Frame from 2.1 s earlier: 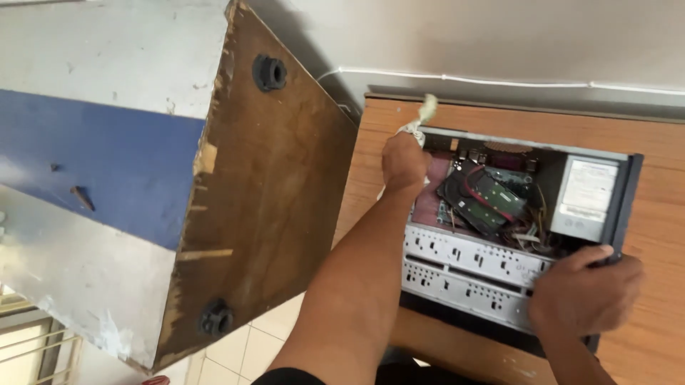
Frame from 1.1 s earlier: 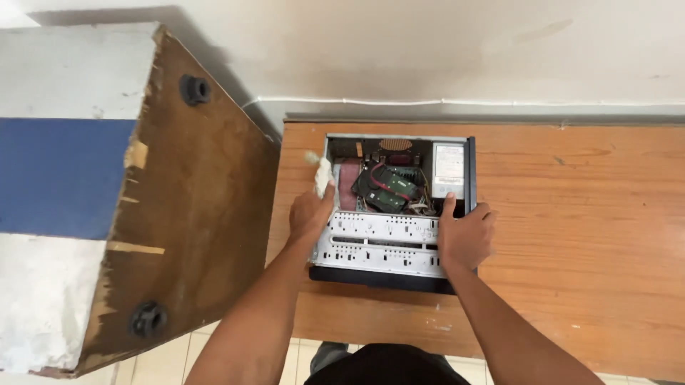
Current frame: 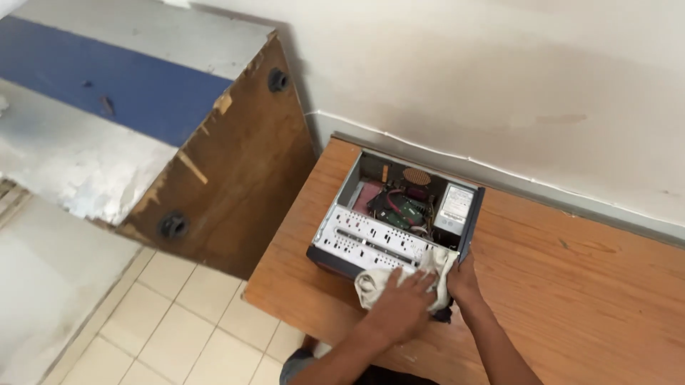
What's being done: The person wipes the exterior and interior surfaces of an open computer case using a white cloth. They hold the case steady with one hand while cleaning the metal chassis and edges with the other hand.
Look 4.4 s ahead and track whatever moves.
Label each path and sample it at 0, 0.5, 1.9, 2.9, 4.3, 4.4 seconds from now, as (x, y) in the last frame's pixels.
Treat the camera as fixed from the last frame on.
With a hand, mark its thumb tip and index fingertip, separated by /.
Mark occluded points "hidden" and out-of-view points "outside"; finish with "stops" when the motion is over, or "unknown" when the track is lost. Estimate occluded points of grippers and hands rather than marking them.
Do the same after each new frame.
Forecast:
white cloth: (407, 278) (395, 255) (393, 255) (353, 225) (370, 239) (403, 269)
left hand: (424, 312)/(432, 294) (400, 290)/(416, 266) (407, 288)/(412, 259) (354, 251)/(369, 229) (387, 287)/(390, 252) (396, 310)/(407, 274)
right hand: (449, 256)/(460, 242) (452, 263)/(472, 263) (446, 271)/(465, 256) (446, 272)/(466, 258) (445, 273)/(464, 258) (433, 270)/(461, 252)

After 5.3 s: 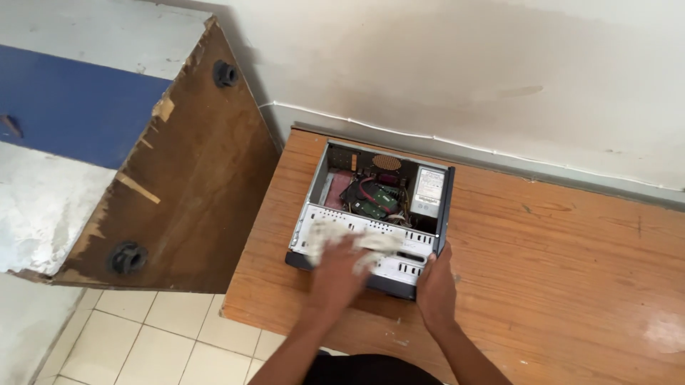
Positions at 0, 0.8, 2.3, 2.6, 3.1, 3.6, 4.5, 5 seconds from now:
white cloth: (351, 241) (332, 219) (366, 235) (382, 243) (326, 225) (306, 222) (303, 222) (339, 222)
left hand: (370, 266)/(371, 250) (322, 246)/(333, 230) (374, 262)/(378, 242) (372, 269)/(386, 250) (332, 248)/(340, 234) (297, 246)/(309, 231) (324, 250)/(336, 235) (339, 251)/(351, 236)
right hand: (431, 254)/(442, 238) (429, 259)/(442, 243) (392, 267)/(416, 227) (401, 259)/(412, 227) (403, 255)/(413, 226) (400, 252)/(408, 224) (401, 248)/(408, 221) (408, 251)/(416, 224)

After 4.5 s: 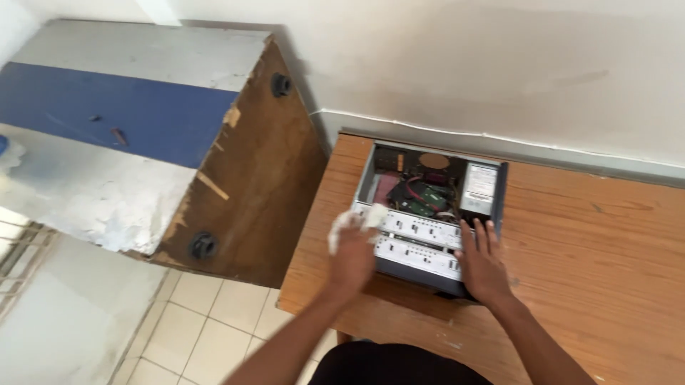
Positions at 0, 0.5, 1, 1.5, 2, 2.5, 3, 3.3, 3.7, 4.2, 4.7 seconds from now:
white cloth: (358, 222) (393, 223) (419, 236) (366, 221) (416, 230) (370, 214) (370, 204) (407, 210) (365, 207) (417, 228) (372, 209)
left hand: (378, 249)/(390, 236) (393, 251)/(405, 237) (435, 263)/(444, 246) (382, 242)/(387, 223) (436, 263)/(439, 243) (394, 235)/(391, 216) (394, 224)/(388, 203) (429, 237)/(425, 213) (382, 228)/(382, 209) (417, 259)/(431, 243) (368, 235)/(383, 223)
right hand: (457, 251)/(464, 223) (465, 253)/(473, 226) (462, 255)/(469, 226) (459, 251)/(466, 224) (460, 253)/(465, 223) (457, 248)/(463, 219) (452, 240)/(459, 212) (454, 239)/(461, 211) (456, 246)/(463, 217) (455, 254)/(462, 224) (438, 260)/(460, 238)

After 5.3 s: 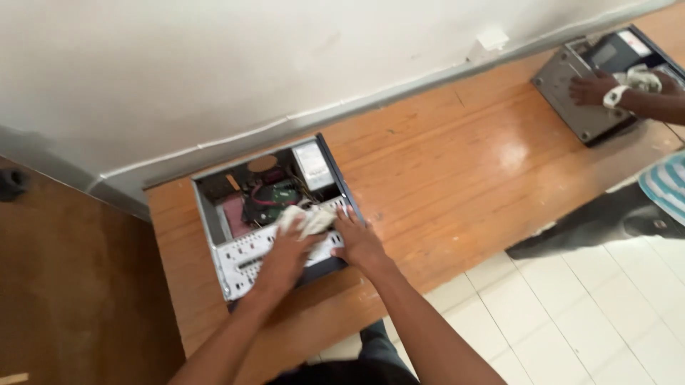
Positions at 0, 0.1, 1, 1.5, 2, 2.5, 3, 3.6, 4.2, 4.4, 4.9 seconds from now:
white cloth: (306, 221) (286, 230) (286, 236) (280, 235) (311, 225) (250, 243) (261, 235) (275, 247) (261, 242) (267, 245) (276, 252)
left hand: (309, 247)/(324, 235) (291, 259)/(306, 244) (288, 264)/(307, 252) (281, 266)/(301, 251) (305, 254)/(326, 241) (259, 274)/(250, 241) (269, 265)/(272, 236) (271, 270)/(280, 246) (256, 264)/(274, 246) (256, 266)/(278, 248) (256, 275)/(283, 257)

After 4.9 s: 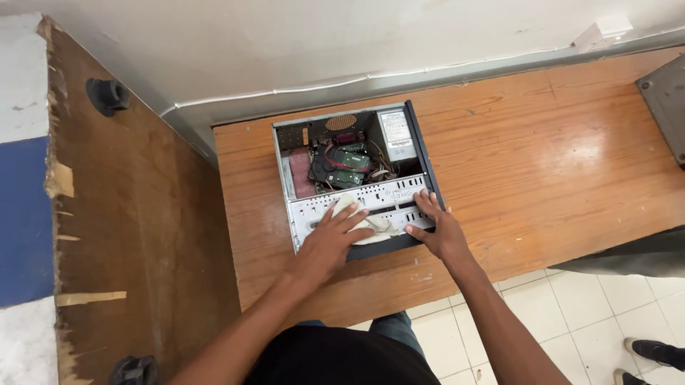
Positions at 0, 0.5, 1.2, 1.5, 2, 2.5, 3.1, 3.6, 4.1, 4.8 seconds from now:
white cloth: (361, 219) (346, 202) (335, 192) (335, 191) (336, 196) (372, 194) (354, 187) (359, 180) (368, 182) (370, 193)
left hand: (337, 238)/(368, 226) (321, 225)/(349, 206) (325, 216)/(344, 199) (325, 218)/(346, 196) (325, 222)/(345, 199) (356, 221)/(376, 205) (346, 213)/(365, 191) (355, 207)/(369, 186) (367, 212)/(378, 191) (381, 225)/(386, 200)
right hand: (407, 229)/(417, 195) (404, 226)/(413, 193) (403, 230)/(410, 193) (408, 228)/(412, 197) (400, 233)/(406, 198) (411, 224)/(409, 195) (415, 226)/(417, 193) (421, 224)/(427, 191) (422, 226)/(425, 194) (422, 231)/(423, 168)

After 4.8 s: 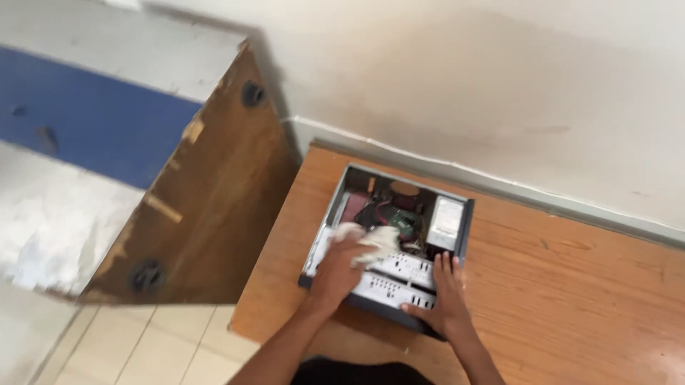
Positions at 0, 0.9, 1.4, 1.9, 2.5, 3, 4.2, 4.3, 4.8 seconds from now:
white cloth: (370, 242) (374, 251) (399, 280) (369, 258) (370, 273) (348, 283) (396, 286) (376, 277) (316, 239)
left hand: (363, 272)/(379, 255) (360, 294)/(381, 268) (378, 272)/(400, 258) (383, 319)/(395, 291) (383, 310)/(387, 283) (361, 325)/(372, 297) (392, 321)/(407, 313) (358, 311)/(386, 294) (312, 263)/(324, 237)
right hand: (403, 309)/(439, 257) (404, 309)/(440, 256) (409, 319)/(440, 261) (401, 314)/(439, 260) (407, 343)/(432, 261) (407, 340)/(428, 262) (408, 335)/(429, 256) (403, 340)/(426, 261) (404, 320)/(458, 286)

